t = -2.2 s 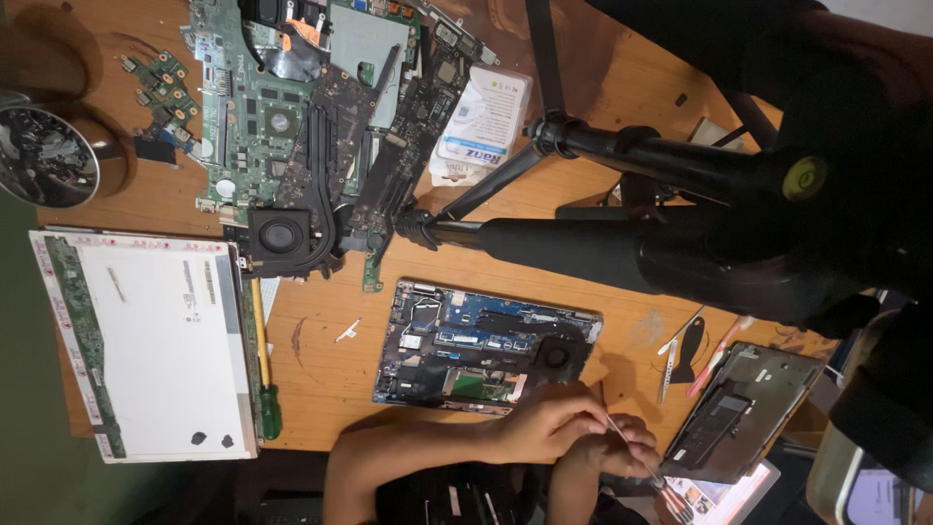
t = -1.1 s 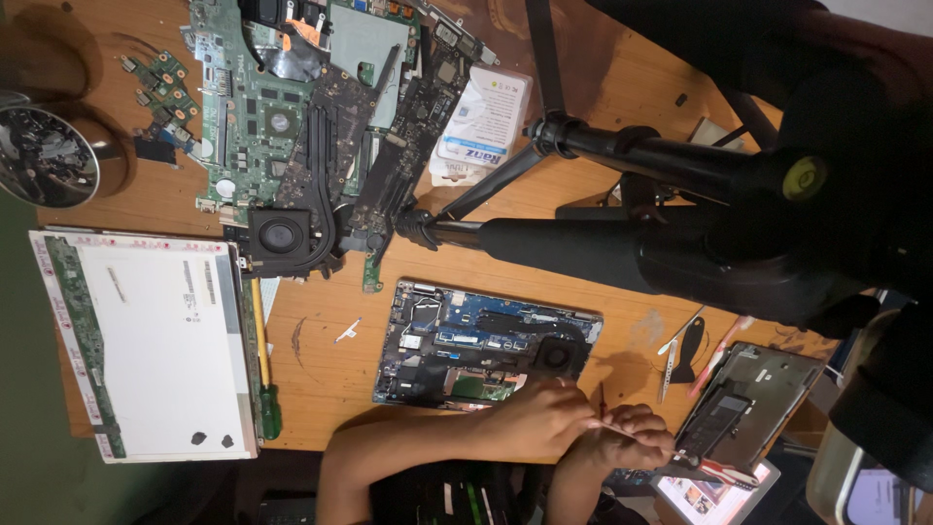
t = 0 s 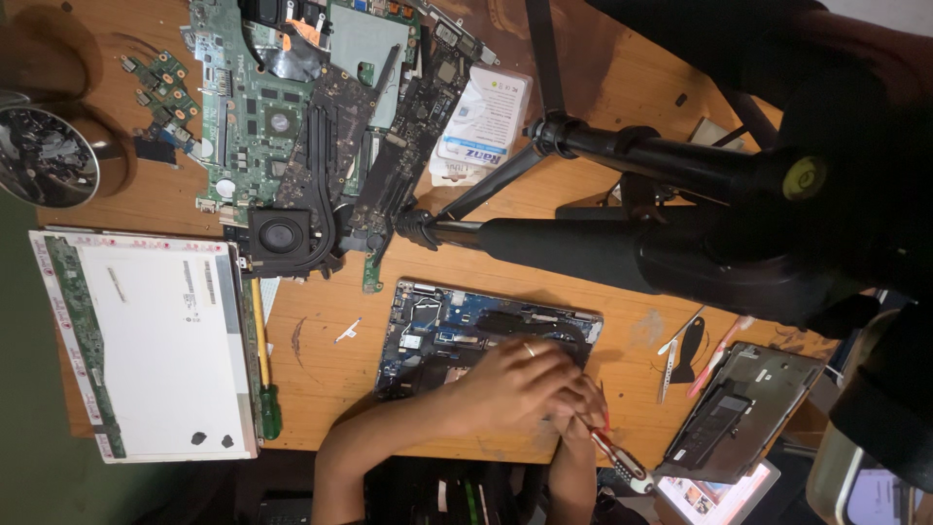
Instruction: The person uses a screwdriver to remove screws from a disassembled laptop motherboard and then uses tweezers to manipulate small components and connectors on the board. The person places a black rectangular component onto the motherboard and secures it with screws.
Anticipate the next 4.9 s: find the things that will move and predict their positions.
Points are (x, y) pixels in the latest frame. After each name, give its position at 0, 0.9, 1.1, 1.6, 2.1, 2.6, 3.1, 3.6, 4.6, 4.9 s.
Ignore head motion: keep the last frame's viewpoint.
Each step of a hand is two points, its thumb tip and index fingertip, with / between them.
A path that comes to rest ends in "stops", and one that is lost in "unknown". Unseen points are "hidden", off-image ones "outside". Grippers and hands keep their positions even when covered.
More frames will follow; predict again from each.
red and white screwdriver: (601, 439) (595, 444) (593, 442) (594, 438) (584, 435) (579, 445) (588, 439) (560, 438) (560, 444) (580, 443)
left hand: (583, 394)/(581, 374) (575, 427)/(586, 425) (569, 422)/(580, 421) (564, 418)/(575, 419) (570, 411)/(584, 419) (558, 416)/(570, 429) (473, 420)/(478, 413) (579, 507)/(587, 494) (570, 509)/(585, 488) (476, 482)/(491, 467)
right hand: (563, 408)/(560, 398) (579, 396)/(584, 386) (583, 395)/(587, 387) (564, 412)/(562, 403) (562, 413)/(568, 407) (549, 423)/(549, 409) (539, 395)/(549, 387) (536, 400)/(541, 394) (547, 436)/(553, 404) (559, 412)/(557, 396)

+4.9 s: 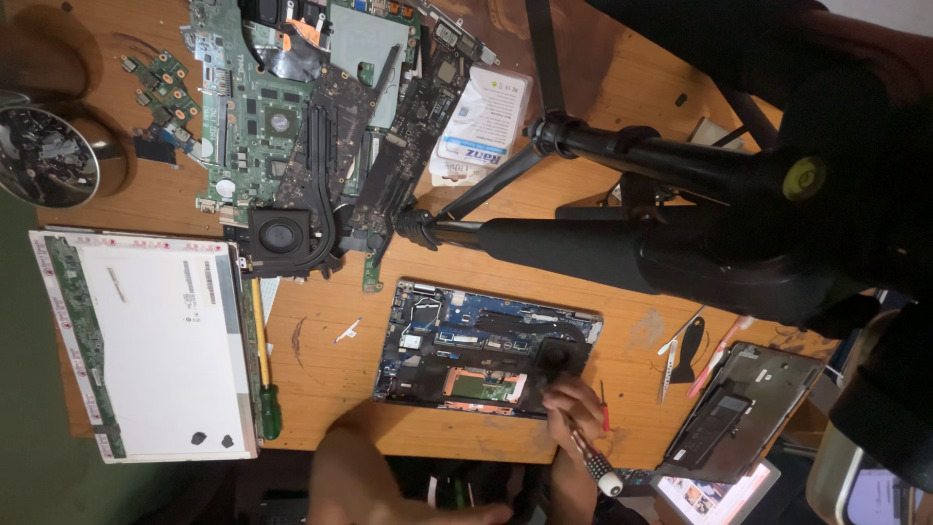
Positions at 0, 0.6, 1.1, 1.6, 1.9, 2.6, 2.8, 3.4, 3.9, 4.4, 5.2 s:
red and white screwdriver: (580, 443) (625, 420) (595, 407) (589, 408) (562, 419) (560, 408) (561, 408) (558, 399) (558, 410) (598, 358) (562, 360)
left hand: (476, 482)/(491, 467) (442, 335)/(435, 319) (453, 340)/(454, 329) (454, 338)/(454, 326) (459, 340)/(457, 331) (550, 382)/(554, 384) (551, 385)/(546, 383) (551, 369)/(543, 374) (538, 366)/(540, 379) (488, 341)/(487, 313) (495, 326)/(496, 311)
right hand: (560, 412)/(557, 396) (569, 403)/(559, 386) (545, 369)/(547, 359) (541, 374)/(541, 359) (523, 362)/(528, 353) (533, 366)/(538, 371) (532, 354)/(538, 361) (525, 343)/(536, 356) (532, 349)/(541, 361) (525, 339)/(519, 342) (507, 325)/(507, 323)

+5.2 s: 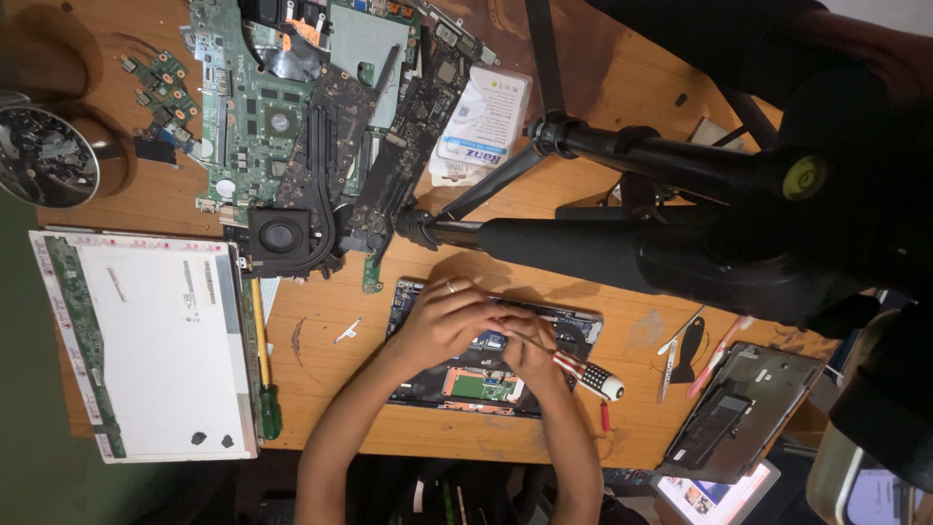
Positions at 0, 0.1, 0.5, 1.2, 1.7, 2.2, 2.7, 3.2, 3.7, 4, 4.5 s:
red and white screwdriver: (563, 360) (560, 363) (515, 383) (512, 374) (519, 379) (522, 385) (520, 385) (543, 399) (571, 390) (574, 390) (566, 384)
left hand: (495, 326)/(497, 311) (503, 326)/(507, 313) (504, 365)/(500, 353) (498, 343)/(504, 345) (505, 352)/(506, 354) (502, 354)/(509, 359) (511, 357)/(510, 360) (520, 347)/(524, 354) (539, 353)/(548, 348) (538, 350)/(547, 345) (534, 340)/(541, 344)
right hand: (507, 325)/(507, 323) (505, 325)/(501, 326) (496, 328)/(502, 326) (481, 331)/(496, 328) (490, 328)/(504, 336) (487, 328)/(496, 334) (520, 363)/(527, 341) (517, 393)/(533, 371) (553, 379)/(561, 367) (552, 373)/(560, 363) (546, 369)/(549, 356)

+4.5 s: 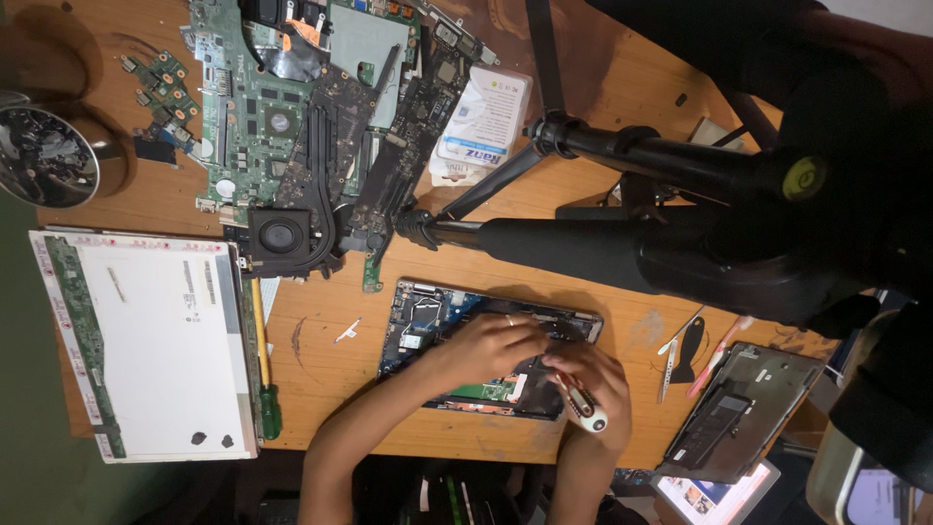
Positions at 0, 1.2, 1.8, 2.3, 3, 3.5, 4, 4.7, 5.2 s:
red and white screwdriver: (567, 385) (606, 374) (623, 346) (621, 343) (619, 344) (616, 334) (615, 347) (616, 333) (611, 331)
opened laptop with blue motherboard: (487, 350) (508, 330) (518, 318) stops
left hand: (534, 341)/(542, 344) (523, 406)/(533, 355) (551, 365)/(546, 322) (582, 316)/(577, 301) (575, 302)/(585, 306) (567, 301)/(575, 301) (563, 311)/(575, 302) (564, 304)/(577, 300) (557, 304)/(573, 297)
right hand: (547, 370)/(550, 357) (585, 361)/(580, 343) (604, 326)/(592, 327) (582, 315)/(597, 307) (578, 326)/(598, 321) (592, 310)/(596, 314) (587, 313)/(592, 322) (545, 424)/(543, 412) (537, 406)/(530, 389)

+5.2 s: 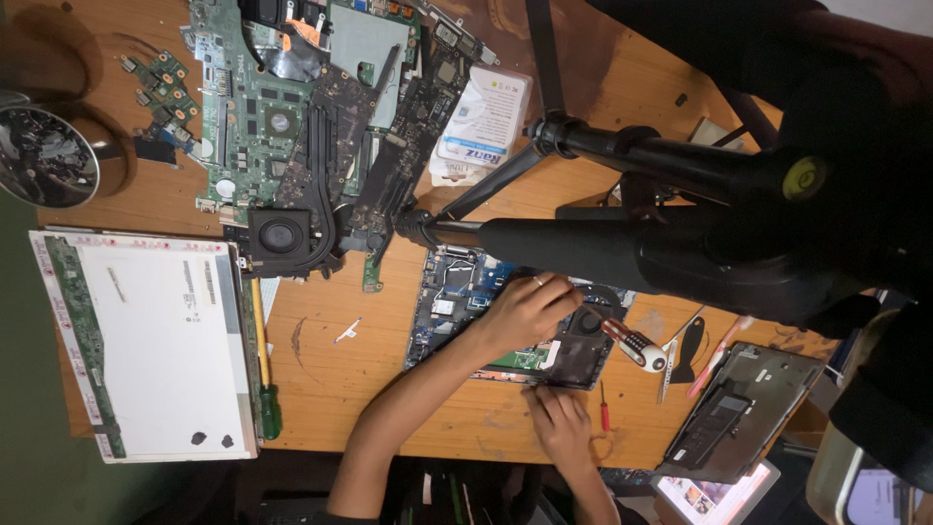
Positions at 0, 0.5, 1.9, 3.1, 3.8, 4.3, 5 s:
red and white screwdriver: (611, 330) (628, 351) (611, 319) (615, 376) (596, 346) (589, 359) (568, 364)
left hand: (557, 303)/(572, 296) (578, 312)/(581, 304) (562, 300)/(572, 291) (576, 319)/(570, 316) (556, 305)/(568, 297) (554, 313)/(562, 305) (514, 314)/(513, 309)
right hand: (537, 405)/(530, 388) (539, 402)/(534, 395) (536, 407)/(534, 395) (568, 252)/(572, 241) (588, 330)/(590, 320) (569, 338)/(574, 326) (544, 347)/(541, 341)

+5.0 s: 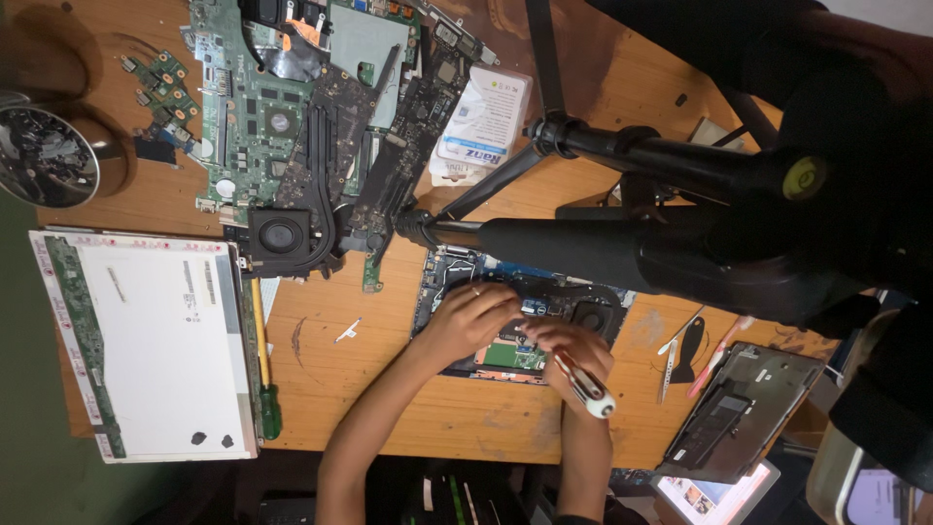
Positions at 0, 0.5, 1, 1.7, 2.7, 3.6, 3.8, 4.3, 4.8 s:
red and white screwdriver: (567, 365) (564, 355) (558, 355) (551, 356) (562, 371) (553, 366) (554, 368) (557, 368) (708, 459)
left hand: (514, 315)/(512, 310) (507, 305)/(513, 300) (508, 301)/(518, 299) (519, 315)/(521, 306) (524, 317)/(526, 314) (524, 316)/(526, 313) (524, 319)/(521, 314) (530, 327)/(521, 318) (516, 303)/(517, 289)
right hand: (544, 347)/(541, 341) (544, 327)/(538, 331) (533, 334)/(537, 326) (517, 332)/(532, 326) (531, 373)/(537, 354) (529, 366)/(529, 346) (527, 362)/(528, 348) (526, 369)/(526, 349) (651, 414)/(648, 399)

